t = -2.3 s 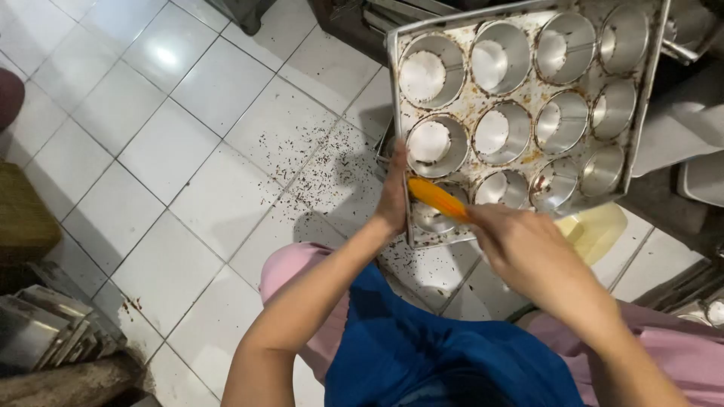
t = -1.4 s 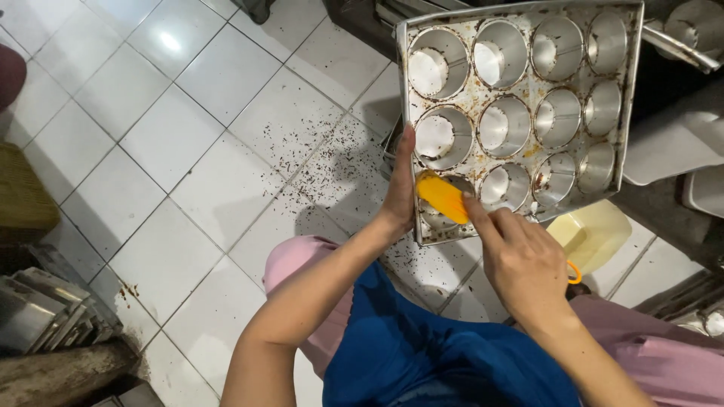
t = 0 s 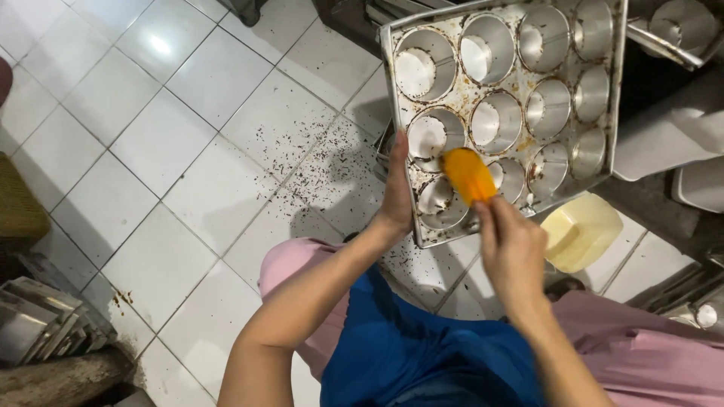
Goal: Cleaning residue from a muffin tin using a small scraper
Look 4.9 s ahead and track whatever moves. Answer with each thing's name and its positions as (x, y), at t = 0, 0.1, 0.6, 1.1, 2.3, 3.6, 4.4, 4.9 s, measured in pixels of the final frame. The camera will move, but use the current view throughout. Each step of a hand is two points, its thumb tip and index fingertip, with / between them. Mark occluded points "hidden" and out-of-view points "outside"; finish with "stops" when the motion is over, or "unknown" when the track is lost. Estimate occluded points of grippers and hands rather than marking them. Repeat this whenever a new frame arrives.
large twelve-cup metal muffin tin: (509, 115) (507, 116) (489, 107) (506, 117) (518, 116) (526, 174) (531, 174) (523, 151)
orange plastic spatula scraper: (482, 197) (469, 197) (461, 201) (506, 186) (483, 214) (471, 172) (480, 198) (512, 210)
left hand: (394, 141)/(403, 129) (400, 149)/(403, 129) (392, 147)/(395, 135) (400, 143)/(406, 122) (400, 142)/(420, 120) (434, 137)/(469, 131) (436, 137)/(463, 133) (417, 129)/(442, 110)
right hand: (476, 207)/(479, 215) (465, 207)/(470, 217) (450, 212)/(454, 209) (507, 192)/(512, 187) (488, 227)/(498, 223) (475, 180)/(465, 162) (484, 205)/(476, 185) (519, 219)/(526, 222)

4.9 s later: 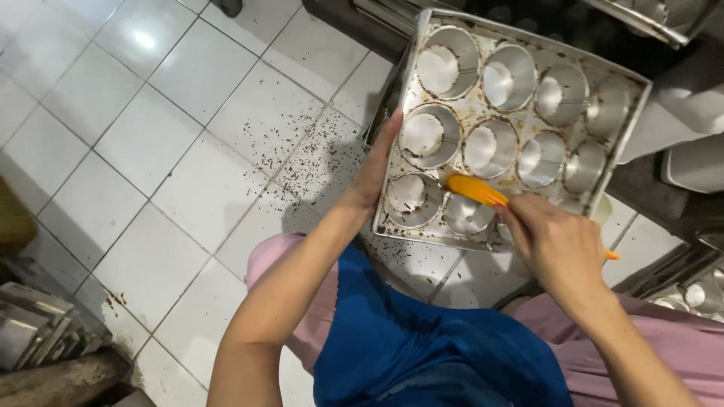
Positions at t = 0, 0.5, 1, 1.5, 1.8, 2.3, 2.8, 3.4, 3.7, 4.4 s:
large twelve-cup metal muffin tin: (511, 141) (515, 135) (516, 137) (512, 137) (508, 139) (508, 141) (492, 111) (493, 112) (495, 114) (497, 118)
orange plastic spatula scraper: (502, 201) (521, 191) (505, 180) (501, 191) (484, 206) (507, 205) (497, 251) (479, 249) (472, 236) (531, 218)
left hand: (402, 120)/(430, 101) (408, 117)/(426, 103) (414, 114)/(420, 107) (407, 103)/(437, 96) (416, 108)/(427, 105) (407, 120)/(426, 95) (390, 118)/(391, 85) (372, 110)/(390, 96) (373, 107)/(397, 90) (376, 113)/(396, 93)
right hand: (509, 211)/(517, 213) (524, 197)/(531, 204) (500, 189)/(507, 198) (497, 197)/(508, 204) (489, 210)/(499, 215) (510, 213)/(513, 213) (517, 264)/(504, 229) (501, 258)/(479, 231) (489, 247)/(470, 220) (528, 223)/(536, 219)

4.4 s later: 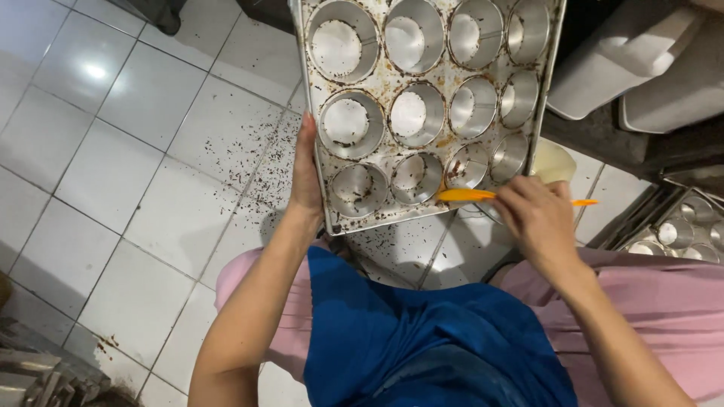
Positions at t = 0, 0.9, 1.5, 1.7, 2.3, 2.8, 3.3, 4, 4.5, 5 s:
large twelve-cup metal muffin tin: (432, 106) (443, 111) (425, 102) (424, 101) (441, 102) (431, 100) (444, 109) (461, 121) (454, 117) (460, 114)
orange plastic spatula scraper: (491, 197) (476, 209) (489, 204) (488, 206) (489, 171) (451, 183) (464, 179) (424, 189) (423, 196) (430, 224)
left hand: (309, 123)/(334, 98) (303, 118)/(348, 96) (297, 117)/(311, 93) (295, 115)/(313, 94) (313, 124)/(351, 101) (320, 131)/(341, 108) (329, 134)/(338, 109) (342, 131)/(366, 117) (336, 133)/(358, 123) (340, 141)/(358, 124)
right hand: (488, 202)/(496, 197) (474, 209)/(483, 213) (509, 198)/(491, 178) (512, 205)/(488, 182) (486, 177)/(483, 186) (445, 189)/(448, 197) (456, 188)/(459, 192) (424, 199)/(427, 201) (423, 208)/(429, 206) (439, 224)/(440, 229)

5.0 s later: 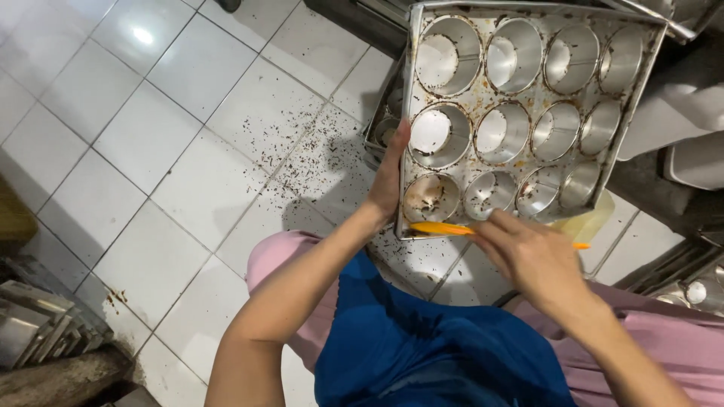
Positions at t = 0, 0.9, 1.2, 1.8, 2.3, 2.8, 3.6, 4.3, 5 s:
large twelve-cup metal muffin tin: (523, 124) (522, 165) (525, 161) (516, 170) (516, 176) (506, 180) (488, 169) (489, 163) (492, 159)
orange plastic spatula scraper: (469, 231) (500, 137) (551, 107) (512, 120) (516, 122) (514, 119) (536, 84) (595, 104) (542, 95)
left hand: (396, 132)/(410, 118) (434, 169)/(441, 173) (436, 166)/(447, 158) (432, 168)/(446, 168) (433, 163)/(445, 167) (440, 155)/(439, 150) (425, 170)/(424, 138) (410, 161)/(426, 143) (406, 152)/(416, 148)
right hand: (480, 233)/(478, 237) (502, 143)/(508, 147) (551, 113)/(558, 120) (519, 121)/(526, 124) (523, 124)/(534, 120) (517, 125)/(523, 127) (570, 88)/(558, 59) (594, 111)/(594, 100) (544, 111)/(544, 99)

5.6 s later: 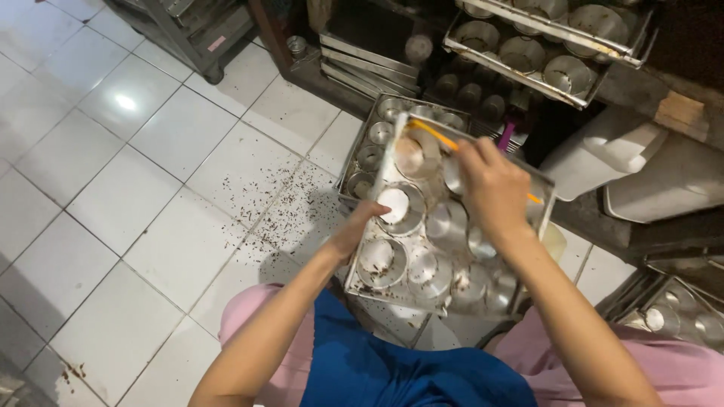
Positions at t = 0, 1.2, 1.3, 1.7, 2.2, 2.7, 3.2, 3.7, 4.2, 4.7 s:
large twelve-cup metal muffin tin: (450, 219) (419, 248) (422, 227) (420, 183) (388, 108) (379, 94) (395, 125) (402, 138) (429, 147) (446, 156)
orange plastic spatula scraper: (456, 147) (507, 189) (526, 173) (525, 165) (475, 174) (489, 184) (512, 185) (475, 213) (437, 243) (396, 259)
left hand: (378, 204)/(393, 210) (311, 222)/(316, 219) (308, 237)/(308, 221) (376, 235)/(353, 182) (423, 232)/(399, 185) (286, 158)/(325, 144) (293, 178)/(320, 168) (307, 191)/(325, 166) (343, 192)/(347, 164) (336, 193)/(353, 163)
right hand: (461, 158)/(458, 150) (498, 200)/(503, 210) (513, 186)/(514, 198) (511, 170)/(506, 173) (453, 165)/(456, 185) (470, 188)/(497, 168) (517, 192)/(516, 180) (478, 218)/(476, 207) (453, 249)/(442, 245) (408, 262)/(397, 260)

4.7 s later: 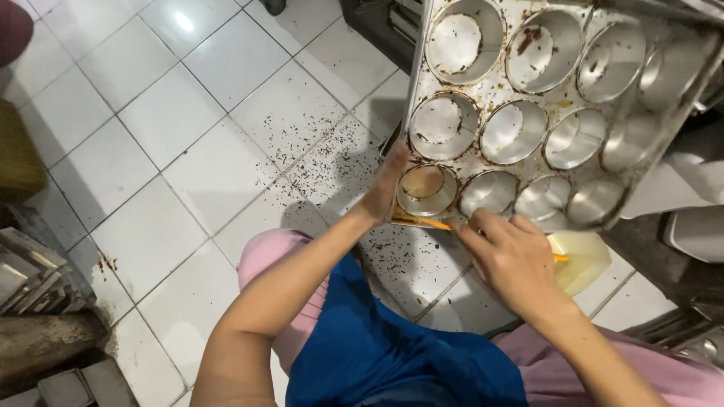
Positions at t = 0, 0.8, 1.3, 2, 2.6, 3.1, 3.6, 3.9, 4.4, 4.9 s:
large twelve-cup metal muffin tin: (541, 124) (552, 132) (553, 135) (556, 142) (551, 154) (551, 154) (561, 173) (560, 185) (550, 198) (544, 208)
orange plastic spatula scraper: (452, 227) (464, 197) (460, 217) (536, 206) (496, 201) (483, 225) (509, 205) (542, 184) (535, 194) (585, 156)
left hand: (411, 143)/(426, 117) (413, 142)/(442, 125) (428, 152)/(435, 126) (445, 163)/(454, 121) (435, 147)/(449, 138) (433, 163)/(460, 151) (446, 165)/(477, 157) (451, 168)/(471, 158) (450, 172)/(479, 174) (452, 170)/(462, 162)
right hand: (466, 233)/(453, 229) (465, 212)/(467, 207) (470, 230)/(475, 218) (539, 217)/(546, 211) (495, 211)/(500, 208) (501, 237)/(486, 210) (534, 211)/(496, 177) (555, 188)/(526, 152) (575, 205)/(508, 174) (600, 158)/(598, 143)

